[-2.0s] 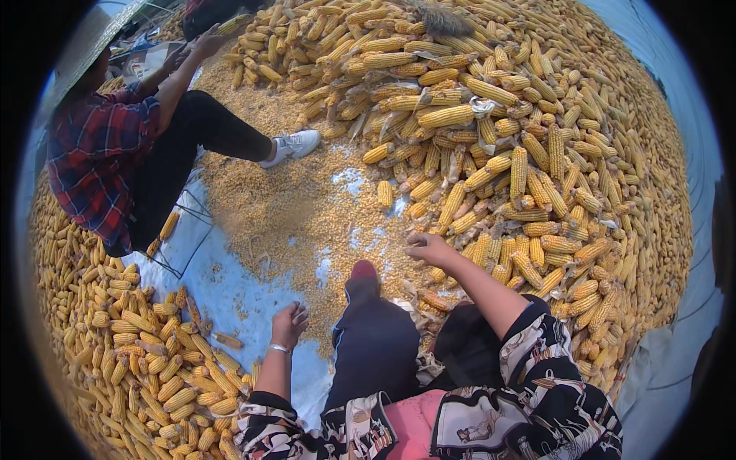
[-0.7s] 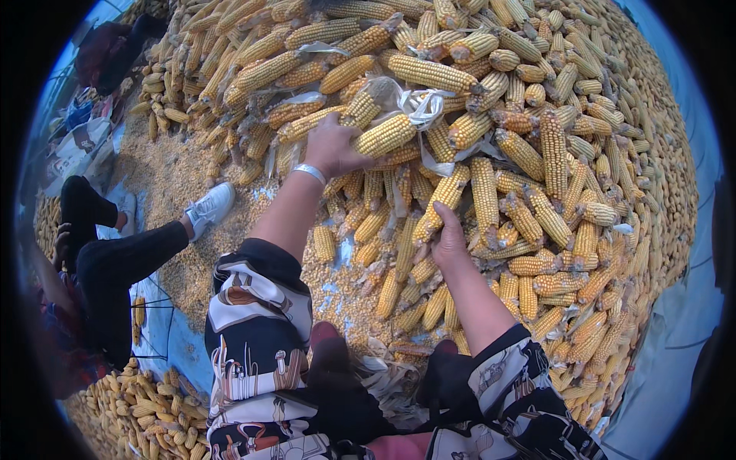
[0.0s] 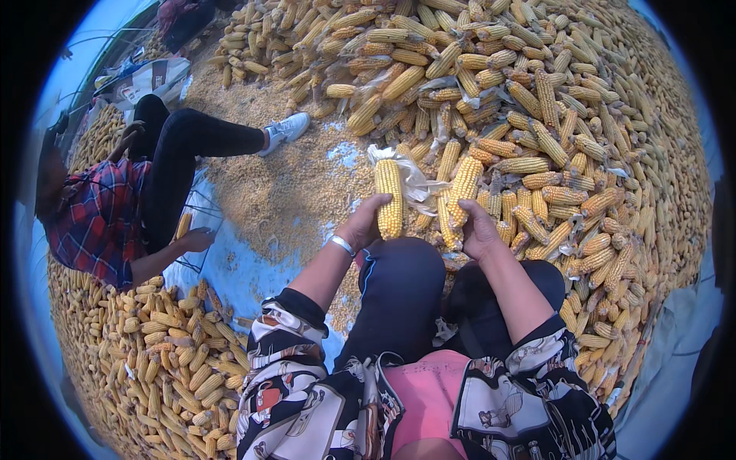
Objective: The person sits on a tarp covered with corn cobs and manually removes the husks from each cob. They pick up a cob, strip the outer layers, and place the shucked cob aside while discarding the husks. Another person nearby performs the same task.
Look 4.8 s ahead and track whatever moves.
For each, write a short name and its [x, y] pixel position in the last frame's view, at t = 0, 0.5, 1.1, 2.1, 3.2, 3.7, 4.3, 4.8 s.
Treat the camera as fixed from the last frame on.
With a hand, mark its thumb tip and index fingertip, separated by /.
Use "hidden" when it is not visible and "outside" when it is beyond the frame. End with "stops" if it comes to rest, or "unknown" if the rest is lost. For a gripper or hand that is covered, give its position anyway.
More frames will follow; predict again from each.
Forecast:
large yellow corn cob: [389, 198] [173, 363] [273, 452] [478, 323] [503, 363] [511, 358] [479, 345] [470, 331]
corn cob with grey tip: [462, 191] hidden hidden [513, 320] [538, 354] [530, 353] [501, 350] [516, 339]
dry white corn husk: [403, 169] [96, 287] [172, 445] [450, 262] [481, 291] [514, 277] [496, 279] [509, 227]
left hand: [385, 190]/[397, 195] [247, 256]/[293, 208] [337, 339]/[352, 284] [485, 280]/[485, 264] [474, 261]/[485, 250] [490, 272]/[462, 222] [485, 255]/[478, 242] [491, 213]/[488, 210]
right hand: [462, 200]/[449, 196] [420, 200]/[409, 191] [418, 308]/[369, 246] [513, 332]/[494, 291] [531, 356]/[514, 325] [511, 362]/[495, 333] [495, 366]/[483, 333] [516, 344]/[496, 311]

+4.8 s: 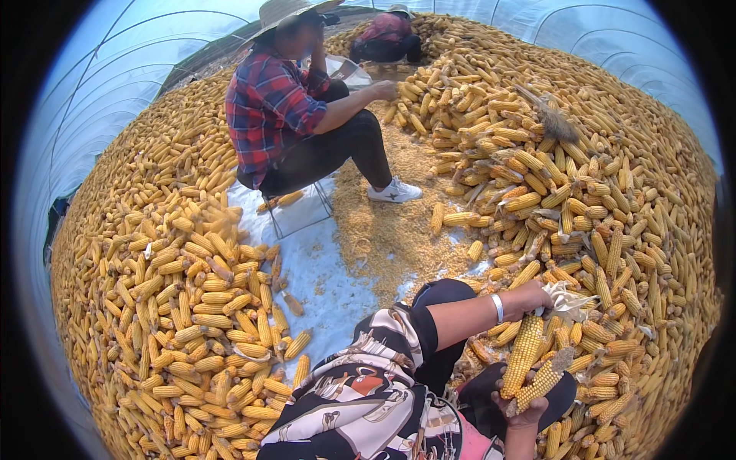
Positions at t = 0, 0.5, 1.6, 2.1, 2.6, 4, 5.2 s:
large yellow corn cob: [522, 354] [514, 344] [515, 339] [514, 341] [515, 338] [517, 326] [567, 365]
corn cob with grey tip: [543, 382] [541, 343] [541, 334] [540, 332] [535, 333] [542, 335] [591, 370]
dry white corn husk: [566, 301] [553, 278] [552, 268] [550, 281] [551, 270] [540, 245] [475, 364]
left hand: [551, 305]/[548, 304] [544, 282]/[544, 289] [542, 278]/[545, 279] [542, 293]/[541, 280] [537, 282]/[542, 286] [533, 247]/[540, 257] [487, 362]/[496, 343]
right hand: [532, 402]/[528, 371] [539, 362]/[534, 320] [548, 348]/[524, 327] [534, 351]/[521, 329] [516, 355]/[514, 330] [556, 344]/[528, 310] [580, 370]/[574, 361]

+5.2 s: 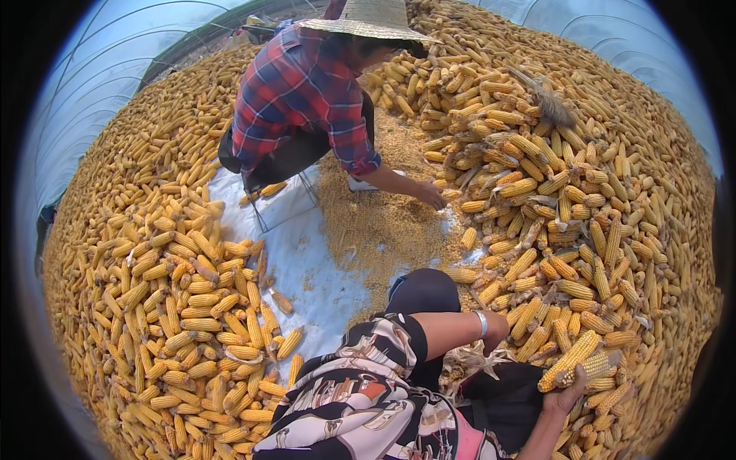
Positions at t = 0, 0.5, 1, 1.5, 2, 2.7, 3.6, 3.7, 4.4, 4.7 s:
large yellow corn cob: [568, 361] [480, 294] hidden hidden hidden hidden hidden hidden hidden hidden
corn cob with grey tip: [592, 367] [456, 286] hidden hidden hidden hidden hidden hidden hidden hidden
yellow corn cob: [462, 275] [462, 275] [462, 275] [469, 275] [466, 243] hidden hidden hidden hidden hidden
short yellow corn cob: [469, 238] [469, 238] [469, 238] [469, 238] [467, 258] [490, 263] [484, 267] [487, 263] hidden hidden
yellow corn cob: hidden hidden [503, 246] [503, 246] [503, 246] [503, 246] [498, 252] [496, 272] hidden hidden
left hand: [486, 359]/[495, 338] [463, 281]/[486, 273] [276, 251]/[288, 249] [453, 287]/[451, 276] [454, 271]/[449, 262] [481, 272]/[486, 249] [488, 264]/[481, 263] [485, 281]/[477, 276] [251, 316]/[253, 305] [388, 289]/[383, 288]
right hand: [581, 367]/[574, 357] [502, 336]/[511, 277] [540, 315]/[540, 306] [532, 335]/[538, 313] [531, 329]/[536, 309] [531, 343]/[536, 320] [536, 344]/[543, 321] [535, 345]/[541, 322] [527, 350]/[530, 324] [527, 343]/[533, 320]

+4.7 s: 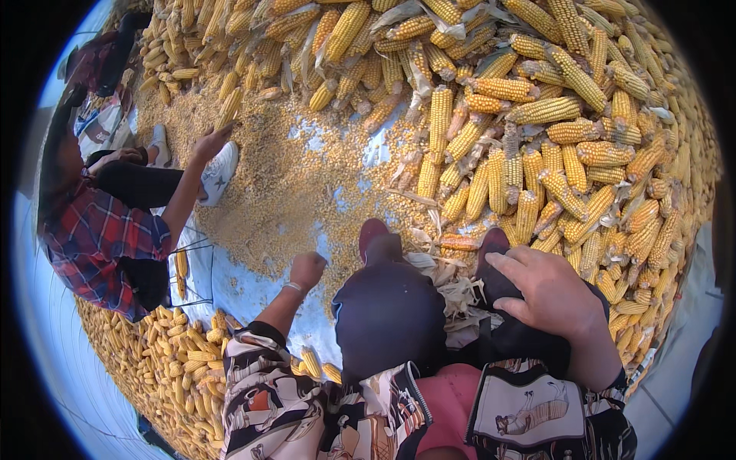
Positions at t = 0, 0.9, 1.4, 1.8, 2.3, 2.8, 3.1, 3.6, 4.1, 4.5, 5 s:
small orange corn cob: [381, 112] [382, 140] hidden hidden hidden hidden hidden hidden hidden hidden hidden
long yellow corn cob: [439, 121] [439, 121] [439, 121] [440, 119] [429, 166] [404, 197] [345, 208] hidden hidden hidden hidden
slim yellow corn cob: [429, 176] [429, 176] [429, 176] [429, 176] [444, 174] [423, 198] [361, 201] hidden hidden hidden hidden
orange corn cob: hidden hidden hidden [403, 99] [403, 99] [403, 99] [403, 99] [403, 99] [412, 99] [313, 46] [333, 53]
left hand: [322, 266]/[318, 266] [387, 165]/[385, 157] [273, 404]/[271, 398] [430, 140]/[417, 141] [448, 192]/[431, 188] [405, 194]/[419, 197] [349, 211]/[356, 204] [248, 385]/[247, 369] [412, 111]/[394, 108] [337, 61]/[333, 57] [338, 53]/[355, 52]
right hand: [502, 306]/[497, 261] [512, 282]/[508, 232] [517, 320]/[508, 271] [506, 321]/[503, 275] [514, 312]/[508, 263] [515, 327]/[512, 279] [504, 315]/[498, 266] [501, 318]/[493, 272] [504, 290]/[499, 241] [432, 104]/[430, 101] [382, 37]/[362, 57]

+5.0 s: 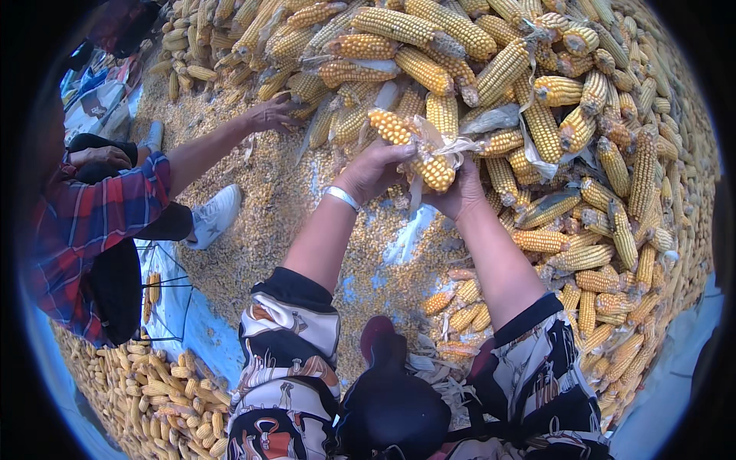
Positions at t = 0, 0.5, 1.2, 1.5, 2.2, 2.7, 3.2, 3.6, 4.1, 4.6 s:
orange corn cob: [408, 147] [367, 277] [391, 313] [345, 309] [336, 273] [421, 275] [318, 391] hidden hidden hidden
pale yellow corn cob: hidden [430, 274] [430, 274] [430, 274] [439, 271] [446, 271] [330, 349] hidden hidden hidden
plump yellow corn cob: hidden hidden [361, 324] [361, 324] [361, 324] [361, 324] [369, 311] [374, 304] stops
left hand: [412, 148]/[422, 141] [363, 269]/[373, 267] [381, 301]/[399, 290] [347, 304]/[352, 292] [343, 272]/[353, 259] [430, 273]/[422, 246] [297, 368]/[322, 339] [197, 433]/[205, 419] [365, 307]/[365, 285] [367, 283]/[386, 283]
right hand: [464, 140]/[423, 144] [436, 288]/[446, 279] [440, 295]/[440, 301] [421, 353]/[421, 351] [428, 279]/[430, 269] [445, 275]/[443, 256] [326, 404]/[326, 338] outside/[298, 451] [492, 332]/[493, 321] [487, 269]/[479, 271]

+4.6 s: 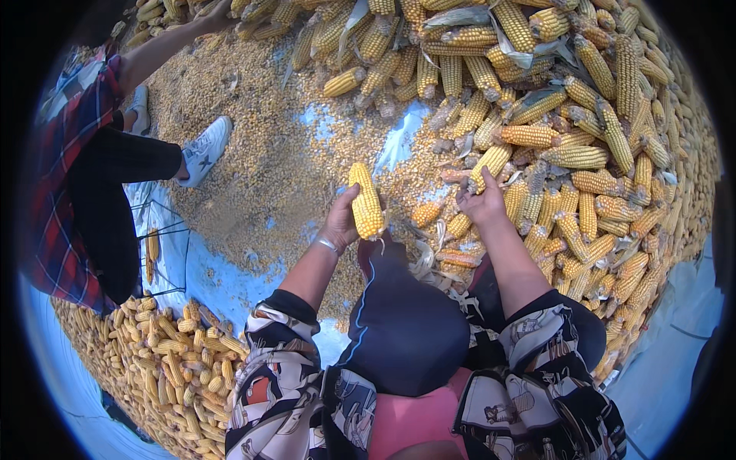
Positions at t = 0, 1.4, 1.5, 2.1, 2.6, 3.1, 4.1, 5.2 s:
long corn cob with husk scraps: hidden hidden hidden hidden [429, 142] [369, 215] [302, 230] [413, 315]
yellow corn cob: hidden hidden hidden hidden [350, 183] [350, 183] [272, 239] [321, 285]
pair of yellow corn cobs: hidden hidden hidden hidden hidden [431, 194] [442, 185] [523, 216]
left hand: [358, 187]/[378, 188] [335, 58]/[308, 52] [353, 39]/[323, 39] [355, 78]/[339, 84] [423, 181]/[406, 179] [373, 235]/[373, 226] [315, 258]/[302, 258] [395, 353]/[354, 317]
right hand: [479, 171]/[473, 178] [443, 199]/[446, 194] [441, 197]/[443, 192] [413, 115]/[416, 119] [430, 166]/[426, 165] [430, 205]/[455, 195] [448, 188]/[431, 182] [574, 222]/[534, 194]

